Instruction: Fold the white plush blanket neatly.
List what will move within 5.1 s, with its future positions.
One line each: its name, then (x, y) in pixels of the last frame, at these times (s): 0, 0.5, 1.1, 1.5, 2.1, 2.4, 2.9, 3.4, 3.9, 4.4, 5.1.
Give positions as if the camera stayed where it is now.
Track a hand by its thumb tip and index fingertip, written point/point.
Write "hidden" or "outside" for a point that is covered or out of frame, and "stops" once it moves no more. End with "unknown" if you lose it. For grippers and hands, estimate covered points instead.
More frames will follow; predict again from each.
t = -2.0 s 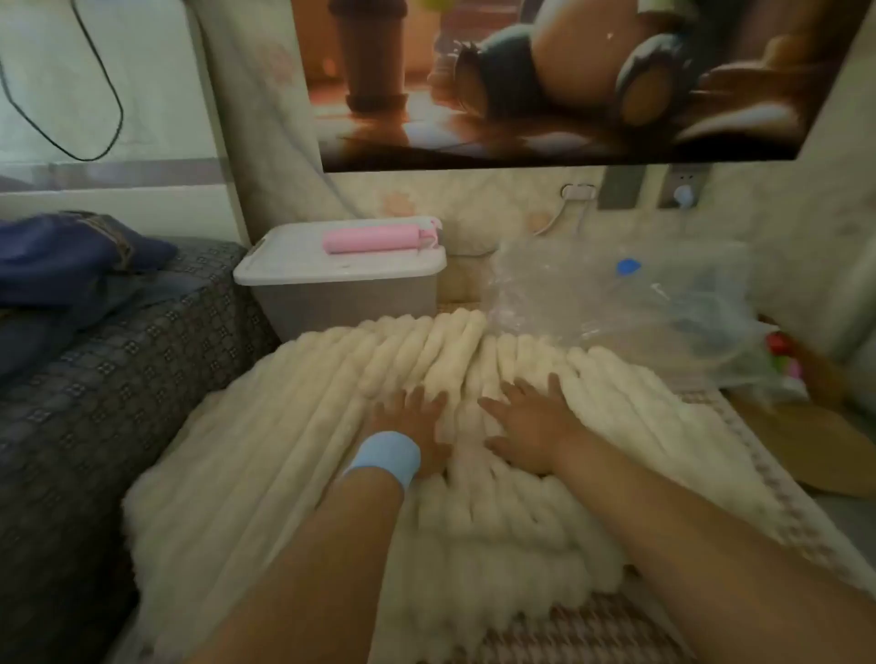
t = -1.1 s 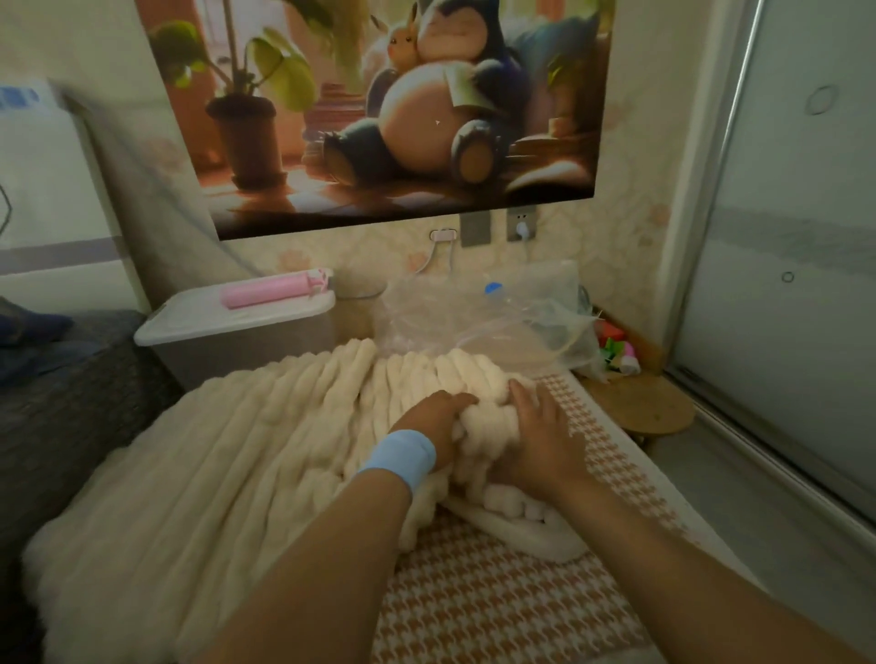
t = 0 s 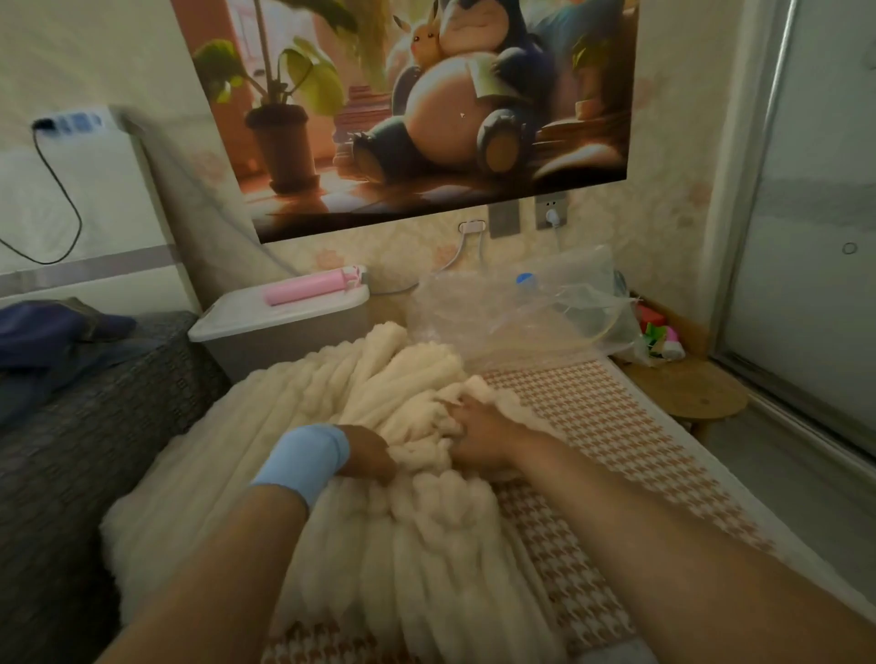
white plush ribbed blanket: (349, 493) (325, 493) (333, 490) (321, 501) (317, 486) (388, 438) (416, 432) (379, 462) (409, 472) (419, 469) (404, 485)
left hand: (388, 477)/(378, 447) (400, 458)/(389, 417) (322, 378)/(303, 365) (404, 392)/(403, 382) (461, 455)/(450, 386) (515, 331)/(514, 328) (530, 364)/(534, 342) (500, 462)/(504, 413) (574, 466)/(578, 457) (502, 424)/(525, 401) (560, 438)/(549, 433)
right hand: (436, 453)/(432, 405) (470, 449)/(514, 387) (445, 377)/(445, 362) (411, 413)/(388, 399) (514, 406)/(504, 409) (584, 303)/(576, 289) (591, 383)/(581, 361) (598, 462)/(576, 416) (628, 424)/(621, 413) (540, 443)/(543, 385) (623, 448)/(595, 365)

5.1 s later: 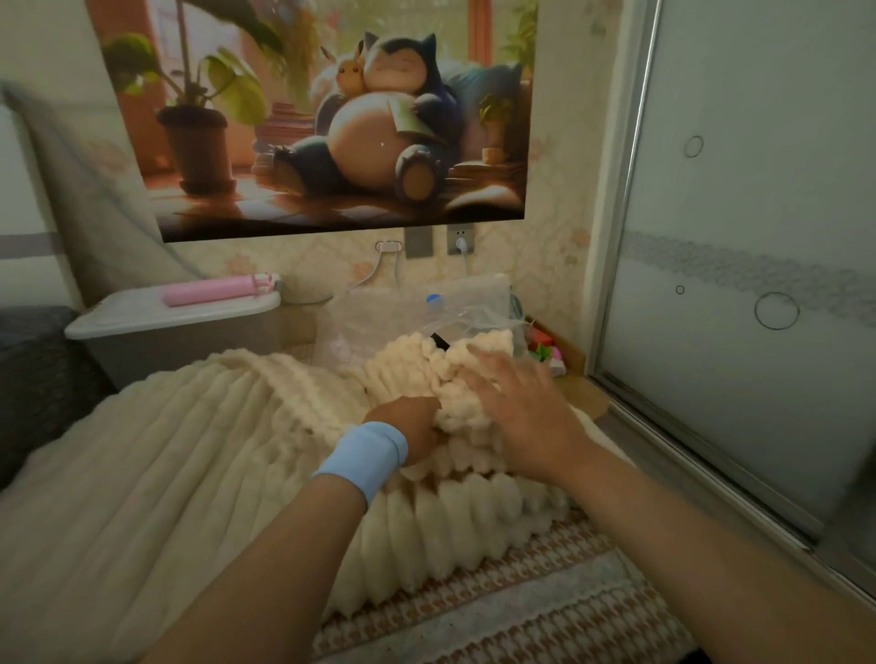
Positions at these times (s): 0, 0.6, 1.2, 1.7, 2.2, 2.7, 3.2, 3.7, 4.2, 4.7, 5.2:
white plush ribbed blanket: (294, 472) (290, 506) (353, 528) (352, 515) (372, 485) (315, 468) (315, 455) (317, 443) (292, 438) (290, 440) (295, 452)
left hand: (443, 427)/(435, 424) (425, 490)/(416, 460) (399, 450)/(396, 445) (432, 501)/(430, 486) (248, 451)/(246, 442) (179, 448)/(187, 401) (149, 424)/(135, 432) (213, 421)/(210, 394) (151, 396)/(164, 360) (170, 424)/(176, 401) (103, 456)/(86, 448)
right hand: (493, 434)/(472, 363) (574, 491)/(563, 477) (552, 427)/(537, 426) (508, 478)/(501, 471) (254, 440)/(277, 436) (149, 547)/(95, 549) (221, 394)/(199, 397) (225, 424)/(235, 382) (215, 418)/(219, 404) (211, 411)/(185, 378) (196, 488)/(207, 463)

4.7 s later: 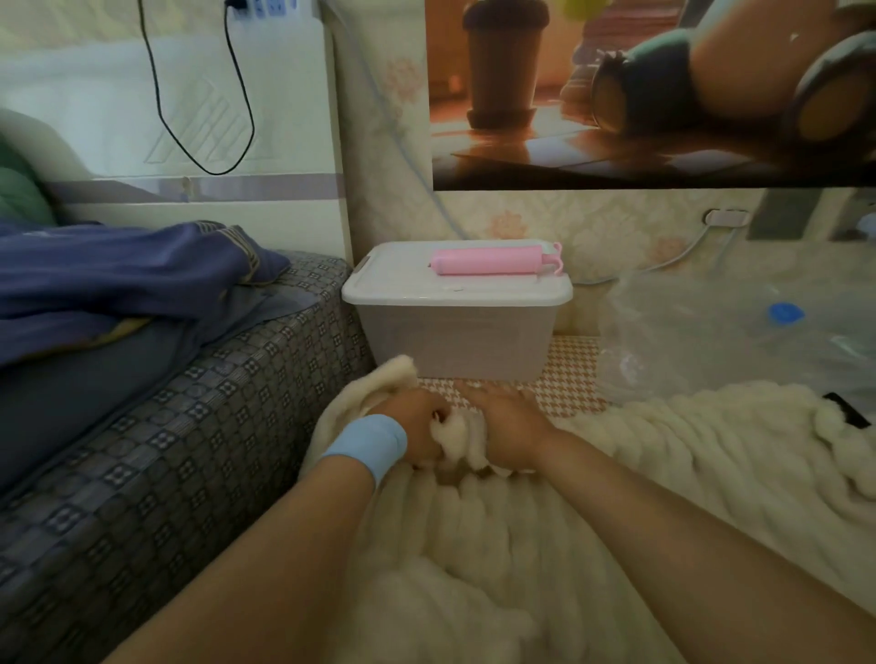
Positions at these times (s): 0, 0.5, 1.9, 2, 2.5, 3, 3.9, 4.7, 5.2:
white plush ribbed blanket: (595, 527) (643, 594) (547, 491) (543, 492) (558, 501) (619, 504) (656, 513) (698, 515) (779, 537)
left hand: (444, 449)/(447, 412) (383, 489)/(362, 461) (395, 413)/(393, 384) (386, 408)/(378, 376) (413, 451)/(386, 413) (659, 386)/(657, 371) (686, 462)/(669, 440) (745, 430)/(746, 401) (873, 495)/outside
right hand: (486, 440)/(457, 383) (491, 590)/(506, 554) (504, 409)/(494, 387) (472, 412)/(466, 385) (480, 434)/(483, 402) (749, 430)/(722, 376) (783, 472)/(757, 435) (837, 410)/(818, 389) outside

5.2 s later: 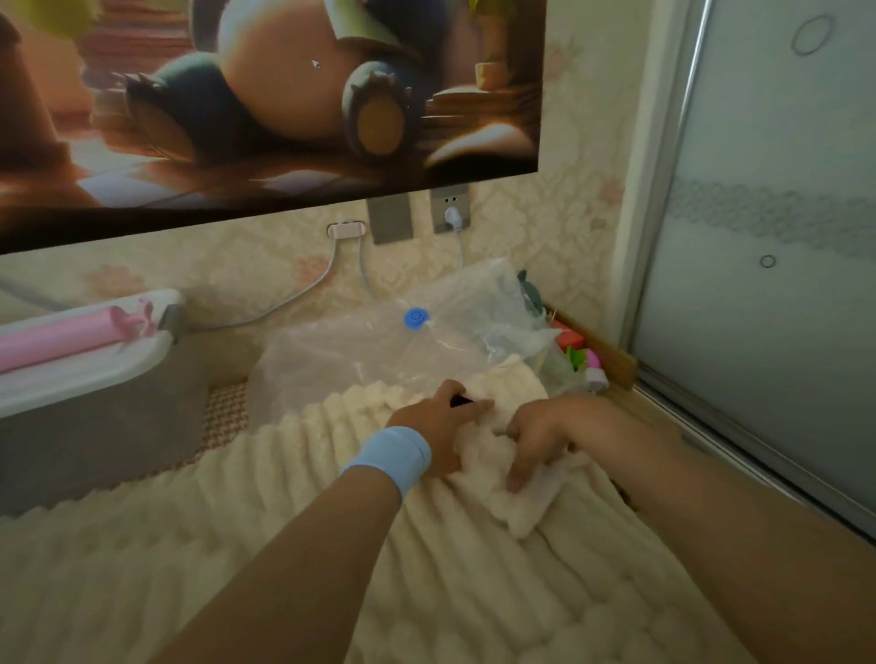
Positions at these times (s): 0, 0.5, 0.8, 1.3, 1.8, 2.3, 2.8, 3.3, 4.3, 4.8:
white plush ribbed blanket: (397, 534) (390, 521) (326, 587) outside outside outside outside outside outside outside
left hand: (457, 457)/(485, 408) (453, 434)/(461, 397) (384, 497)/(392, 450) outside unknown
right hand: (502, 489)/(516, 456) (493, 427)/(486, 389) (443, 482)/(445, 433) outside unknown

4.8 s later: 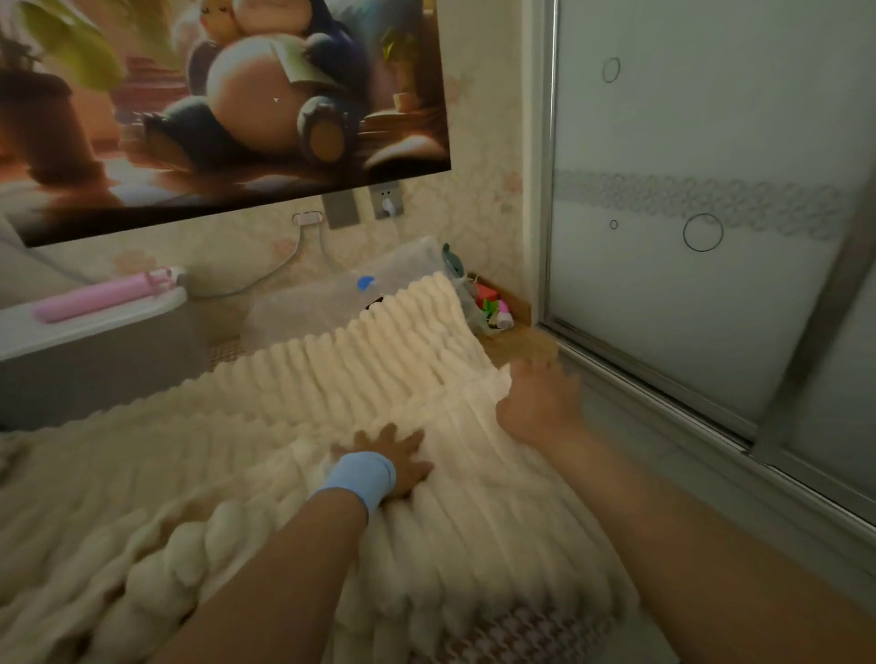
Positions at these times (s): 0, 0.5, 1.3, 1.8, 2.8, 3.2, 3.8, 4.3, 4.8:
white plush ribbed blanket: (322, 465) (337, 456) (243, 537) (253, 529) (280, 581) (291, 557) (313, 505) (321, 510) (237, 543)
left hand: (434, 462)/(420, 430) (398, 390)/(397, 389) (427, 569)/(432, 507) (416, 558)/(400, 486) (494, 651)/(502, 594) (400, 514)/(395, 458) (375, 420)/(370, 389) (254, 511)/(256, 493) outside
right hand: (509, 399)/(518, 370) (537, 360)/(532, 345) (516, 505)/(480, 461) (529, 506)/(503, 452) (596, 520)/(589, 512) (550, 470)/(546, 455) (488, 376)/(488, 367) (353, 455)/(346, 447) (117, 606)/(120, 597)

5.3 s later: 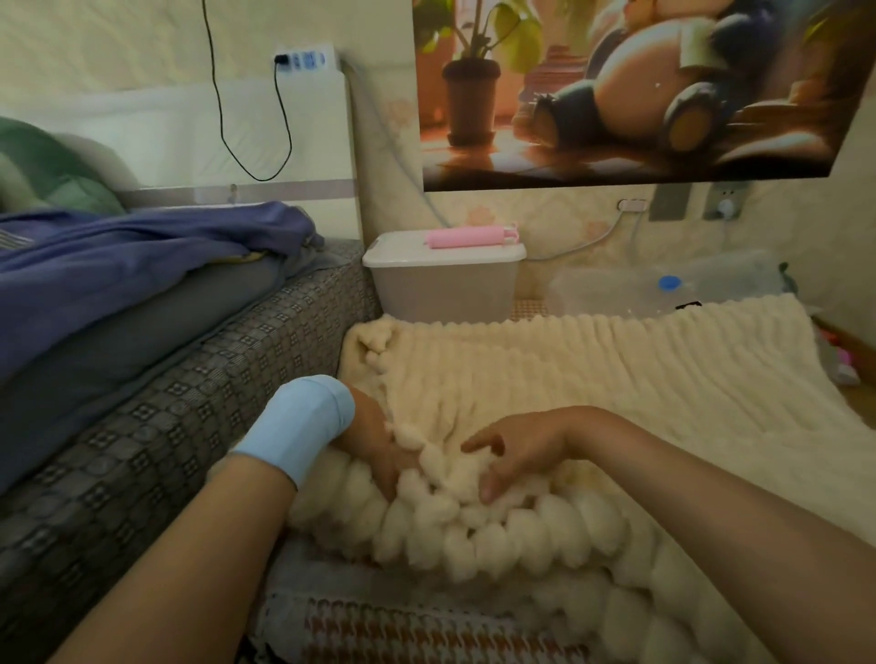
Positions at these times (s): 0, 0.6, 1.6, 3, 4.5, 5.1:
white plush ribbed blanket: (602, 452) (579, 447) (588, 506) (513, 485) (608, 480) (600, 419)
left hand: (395, 493)/(378, 453) (408, 470)/(426, 460) (395, 542)/(380, 478) (287, 519)/(309, 484) (623, 440)/(605, 435) (613, 337)/(611, 323)
right hand: (473, 493)/(459, 457) (470, 469)/(462, 431) (506, 473)/(477, 464) (318, 487)/(319, 460) (760, 461)/(735, 439) (701, 357)/(672, 341)

